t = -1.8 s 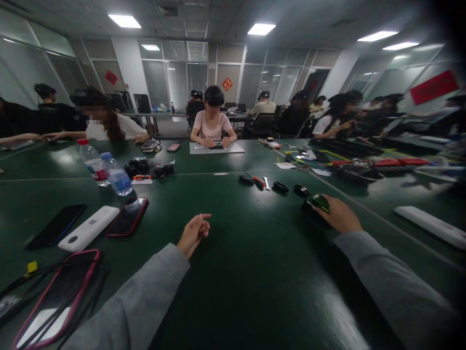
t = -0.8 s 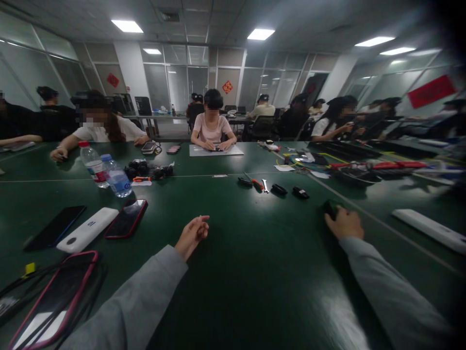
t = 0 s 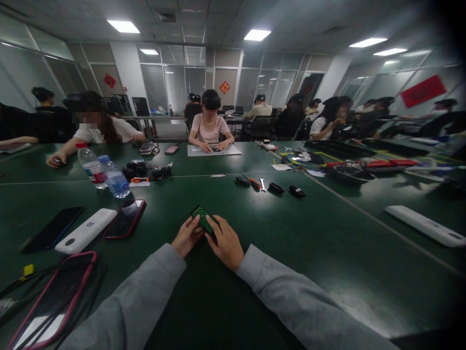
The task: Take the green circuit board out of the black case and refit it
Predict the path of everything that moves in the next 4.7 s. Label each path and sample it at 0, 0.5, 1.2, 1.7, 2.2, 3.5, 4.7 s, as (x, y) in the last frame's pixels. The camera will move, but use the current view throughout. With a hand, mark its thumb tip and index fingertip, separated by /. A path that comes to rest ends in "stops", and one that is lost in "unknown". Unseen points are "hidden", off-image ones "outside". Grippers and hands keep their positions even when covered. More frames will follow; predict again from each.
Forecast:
black case: (201, 222) (206, 228) (209, 222) (206, 226) stops
left hand: (200, 219)/(201, 215) (200, 219)/(200, 209) (195, 213)/(210, 214) (190, 211)/(211, 214) (190, 210)/(207, 210) (197, 213)/(211, 211) (197, 214)/(212, 212)
right hand: (211, 234)/(207, 216) (217, 222)/(214, 219) (210, 233)/(217, 211) (208, 236)/(213, 212) (203, 246)/(211, 216) (209, 242)/(204, 222) (209, 242)/(203, 225)

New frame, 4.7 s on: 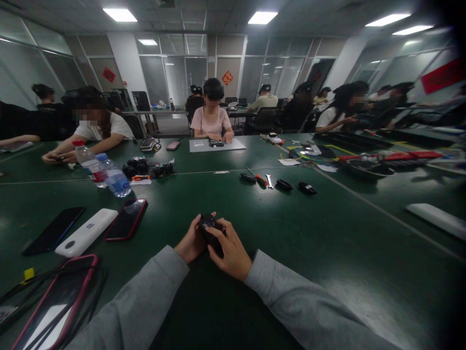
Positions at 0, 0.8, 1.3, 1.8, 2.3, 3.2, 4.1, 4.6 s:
green circuit board: hidden hidden hidden hidden hidden (217, 217) (220, 227) (219, 224)
black case: (211, 232) (211, 232) (210, 231) (210, 231) (210, 231) (226, 222) (225, 236) (224, 237)
right hand: (213, 247)/(207, 228) (213, 247)/(210, 228) (213, 247)/(210, 228) (213, 246)/(210, 227) (213, 246)/(213, 225) (225, 228)/(223, 215) (228, 221)/(216, 227) (227, 225)/(221, 221)

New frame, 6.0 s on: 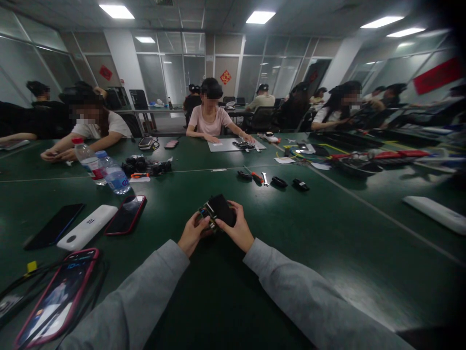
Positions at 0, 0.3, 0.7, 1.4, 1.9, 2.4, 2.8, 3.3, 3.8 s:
green circuit board: (208, 217) (208, 215) (208, 214) (209, 215) (207, 214) (215, 213) (214, 218) (226, 205) (232, 199)
black case: (222, 211) (228, 206) (231, 212) (232, 208) stops
right hand: (219, 221)/(229, 202) (227, 212)/(234, 202) (235, 207)/(234, 204) (238, 209)/(236, 198) (212, 229)/(213, 206) (226, 212)/(218, 209) (215, 227)/(213, 219) (223, 213)/(229, 201) (231, 206)/(234, 194)

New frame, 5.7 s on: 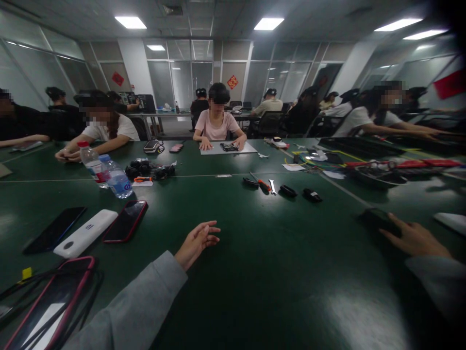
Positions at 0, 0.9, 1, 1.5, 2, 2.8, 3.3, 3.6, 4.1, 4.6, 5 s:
green circuit board: (382, 217) (211, 232) (213, 233) (211, 233) (209, 234) (206, 235) (210, 235) (208, 234) (208, 234) (206, 232) (210, 234)
black case: (376, 223) (207, 242) (209, 243) (216, 245) (217, 234) (221, 234) (232, 225) (235, 223) (225, 235) stops
left hand: (207, 227)/(214, 222) (206, 230)/(204, 216) (206, 230)/(205, 217) (202, 225)/(202, 215) (207, 230)/(212, 223) stops
right hand: (379, 224)/(389, 217) (218, 245)/(212, 226) (216, 247)/(213, 227) (228, 230)/(222, 228) (216, 243)/(220, 219) (223, 240)/(227, 219) (239, 224)/(233, 217) (243, 218)/(232, 216) (233, 227)/(227, 222) (217, 251)/(213, 230) (212, 251)/(209, 228)

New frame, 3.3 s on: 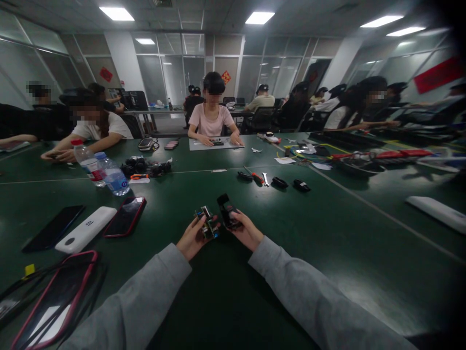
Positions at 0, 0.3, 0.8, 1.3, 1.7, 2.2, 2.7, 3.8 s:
green circuit board: (208, 224) (207, 223) (207, 223) (205, 221) (209, 222) (210, 223) (210, 226) (230, 206)
black case: (229, 212) (231, 211) (222, 222) stops
right hand: (235, 212)/(229, 207) (239, 207)/(228, 207) (230, 216)/(224, 212) (215, 236)/(211, 218) (211, 237)/(208, 216) (215, 234)/(214, 215) (210, 239)/(212, 216) (229, 210)/(233, 197)

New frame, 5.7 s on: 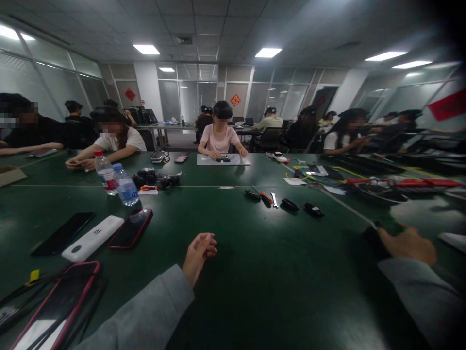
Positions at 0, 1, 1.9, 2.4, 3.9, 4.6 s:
green circuit board: (388, 228) (388, 230) (379, 226) (368, 223) (354, 227) (216, 246)
black case: (377, 240) (375, 240) (368, 237) (359, 232) (347, 230) (212, 252)
right hand: (376, 223)/(404, 230) (376, 227)/(400, 230) (369, 226)/(389, 225) (362, 227)/(372, 219) (340, 227)/(351, 218) (217, 262)/(216, 239)

